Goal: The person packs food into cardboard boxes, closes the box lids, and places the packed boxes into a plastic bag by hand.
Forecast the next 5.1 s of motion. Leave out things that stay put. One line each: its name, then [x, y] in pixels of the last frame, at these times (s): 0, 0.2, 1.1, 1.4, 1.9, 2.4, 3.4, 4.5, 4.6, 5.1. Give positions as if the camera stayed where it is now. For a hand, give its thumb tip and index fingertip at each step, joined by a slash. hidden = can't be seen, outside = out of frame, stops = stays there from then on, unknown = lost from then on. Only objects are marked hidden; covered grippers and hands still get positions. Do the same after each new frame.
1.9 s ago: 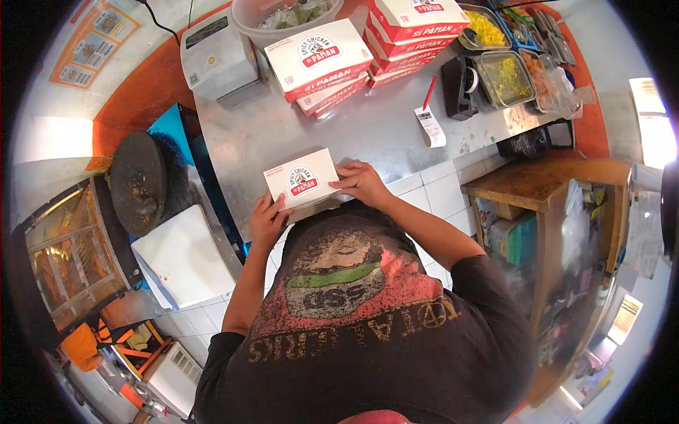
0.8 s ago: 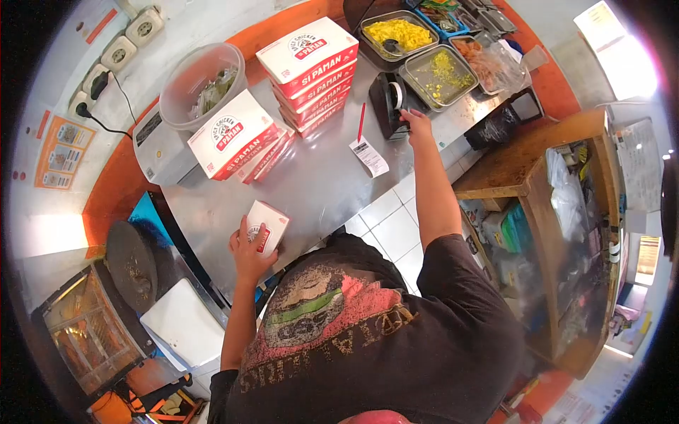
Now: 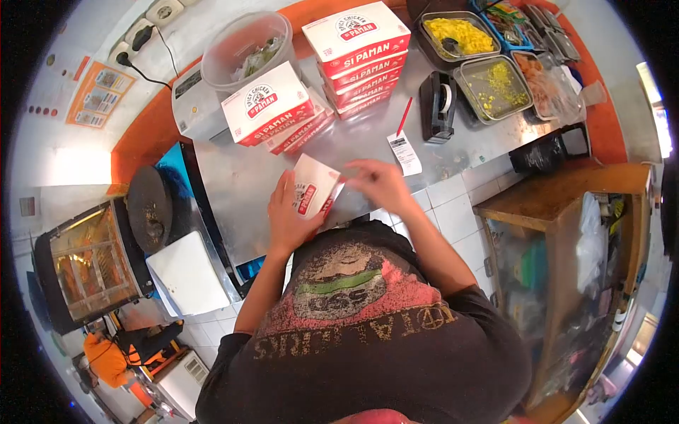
red and white cardboard food box: [315, 185] [320, 179] [268, 80] [272, 84] [292, 103] [292, 103] hidden hidden hidden hidden
clear plastic bag: hidden hidden hidden hidden hidden hidden [591, 260] [604, 294] [602, 300] [599, 313]
left hand: [320, 212]/[291, 172] [328, 204]/[297, 163] [256, 110]/[253, 63] [262, 108]/[261, 60] [569, 404]/[547, 423] [621, 355]/[602, 390] [581, 268]/[581, 266] [600, 300]/[598, 298] [598, 305]/[597, 304] [593, 290]/[589, 291]
right hand: [352, 183]/[351, 172] [327, 193]/[337, 183] [401, 210]/[407, 204] [431, 241]/[435, 237] [547, 323]/[552, 316] [532, 349]/[533, 346] [577, 326]/[576, 324] [602, 294]/[598, 290] [603, 299]/[598, 296] [605, 335]/[607, 327]

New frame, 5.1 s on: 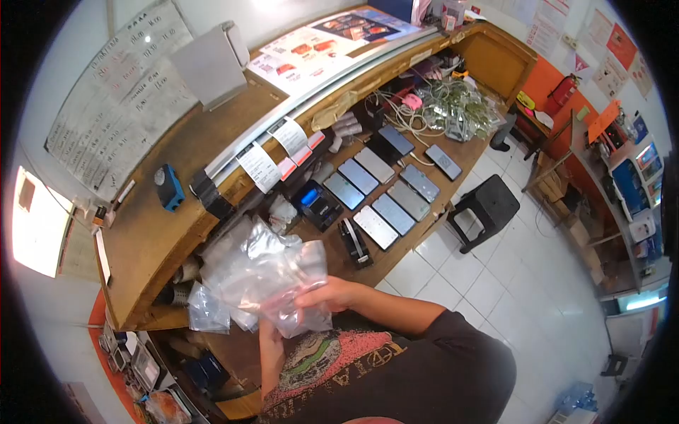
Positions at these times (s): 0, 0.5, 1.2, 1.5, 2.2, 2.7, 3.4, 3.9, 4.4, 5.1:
clear plastic bag: [286, 286] [308, 271] [306, 303] [311, 297] [315, 304] [317, 307] [317, 313] [316, 314] [320, 317] [313, 319]
left hand: [269, 305]/[275, 302] [240, 307]/[246, 308] [284, 302]/[284, 286] [285, 297]/[289, 284] [290, 302]/[290, 302] [292, 302]/[294, 307] [294, 308]/[294, 308] [297, 309]/[297, 310] [302, 310]/[304, 312] [290, 307]/[284, 306]
right hand: [300, 304]/[283, 305] [348, 256]/[334, 259] [284, 297]/[278, 277] [301, 292]/[300, 291] [310, 298]/[311, 296] [306, 295]/[312, 296] [311, 308]/[314, 307] [313, 309]/[313, 305] [313, 314]/[313, 311] [312, 319]/[314, 314]

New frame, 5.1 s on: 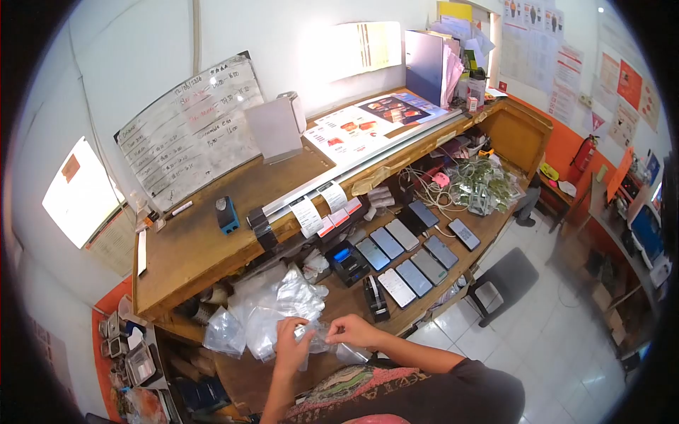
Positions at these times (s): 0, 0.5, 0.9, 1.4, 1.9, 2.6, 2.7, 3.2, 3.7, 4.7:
clear plastic bag: [328, 342] [334, 343] [331, 343] [319, 330] [333, 339] [311, 336] [319, 332] [323, 328] [324, 335] [310, 348]
left hand: [311, 328]/[306, 325] [317, 344]/[314, 343] [313, 348]/[311, 345] [293, 340]/[294, 342] [316, 351]/[306, 354] [272, 335]/[281, 341] [278, 338]/[285, 349] [279, 337]/[287, 343] [334, 352]/[325, 339] [283, 333]/[295, 338]
right hand: [327, 343]/[330, 341] [316, 349]/[325, 347] [316, 349]/[316, 348] [340, 324]/[340, 321] [343, 321]/[350, 313] [340, 322]/[347, 319] [348, 308]/[353, 309] [358, 301]/[363, 303] [332, 316]/[330, 317] [327, 340]/[329, 339]

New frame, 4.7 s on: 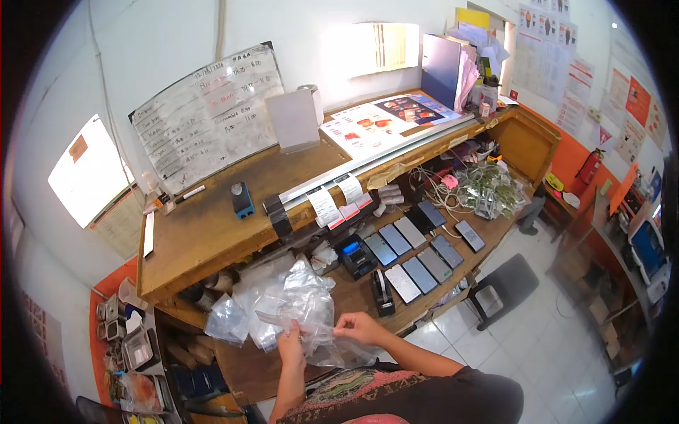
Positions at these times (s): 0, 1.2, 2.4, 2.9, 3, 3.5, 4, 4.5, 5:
clear plastic bag: [318, 337] [322, 343] [331, 330] [316, 339] [312, 341] [292, 364] outside hidden hidden
left hand: [292, 321]/[303, 327] [325, 332]/[329, 332] [330, 333]/[326, 328] [283, 338]/[279, 335] [272, 341]/[272, 337] [298, 404]/[288, 397] outside unknown
right hand: [336, 330]/[338, 329] [331, 336]/[326, 319] [338, 325]/[332, 317] [339, 326]/[342, 328] [341, 319]/[344, 321] [302, 328]/[300, 319] outside unknown

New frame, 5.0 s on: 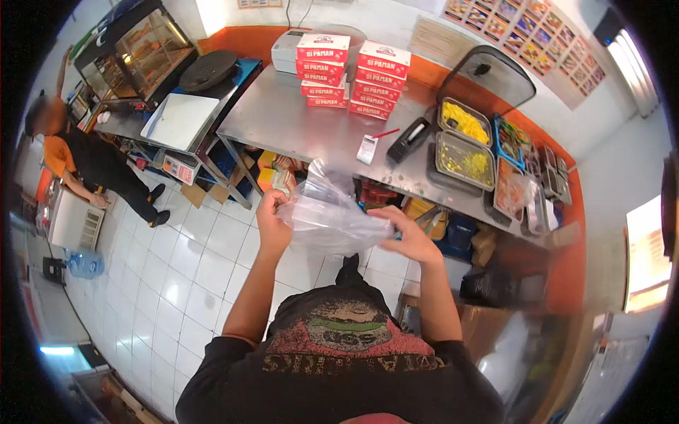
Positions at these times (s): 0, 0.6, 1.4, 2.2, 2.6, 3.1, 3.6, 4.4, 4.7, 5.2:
clear plastic bag: [329, 215] [331, 191] [266, 117] [265, 114] [273, 114] [250, 114] [236, 110] [250, 129] [252, 123] [260, 115]
left hand: [295, 203]/[286, 202] [320, 176]/[317, 168] [250, 119]/[253, 115] [226, 122]/[225, 116] [248, 116]/[246, 111] [235, 127]/[232, 112] [204, 134]/[202, 132] [212, 145]/[213, 144] [209, 124]/[211, 125] [233, 106]/[229, 111]
right hand: [380, 246]/[373, 216] [338, 180]/[331, 170] [276, 120]/[285, 108] [302, 109]/[305, 106] [306, 99]/[309, 95] [265, 92]/[264, 85] [278, 103]/[279, 100] [292, 119]/[292, 112] [298, 119]/[300, 117] [320, 54]/[313, 31]

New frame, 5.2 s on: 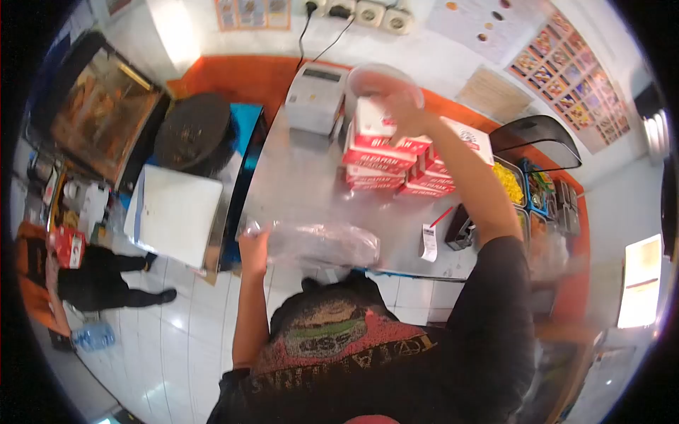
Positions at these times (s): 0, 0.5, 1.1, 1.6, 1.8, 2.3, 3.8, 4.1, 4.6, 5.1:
red and white cardboard food box: [386, 124] [328, 267] [309, 203] [317, 223] [323, 223] [330, 219] [315, 216] stops
red and white cardboard food box: [379, 157] [379, 157] [379, 157] [379, 157] [379, 157] [379, 157] [369, 142] [338, 259] [289, 225] [297, 235]
clear plastic bag: [315, 243] [307, 223] [294, 234] [289, 234] [287, 237] [295, 233] [331, 226] [311, 217] [303, 228] [309, 233]
left hand: [268, 229]/[263, 239] [280, 225]/[282, 236] [263, 264]/[264, 263] [252, 253]/[252, 250] [244, 251]/[242, 250] [246, 249]/[241, 249] [269, 232]/[269, 243] [266, 223]/[274, 244] [258, 226]/[258, 224] [268, 247]/[256, 237]
right hand: [393, 149]/[373, 100] [325, 267]/[309, 249] [315, 190]/[307, 193] [294, 227]/[317, 191] [302, 231]/[322, 196] [316, 226]/[335, 208] [371, 159]/[371, 111] [336, 264]/[311, 228] [272, 237]/[300, 202] [289, 237]/[299, 211]

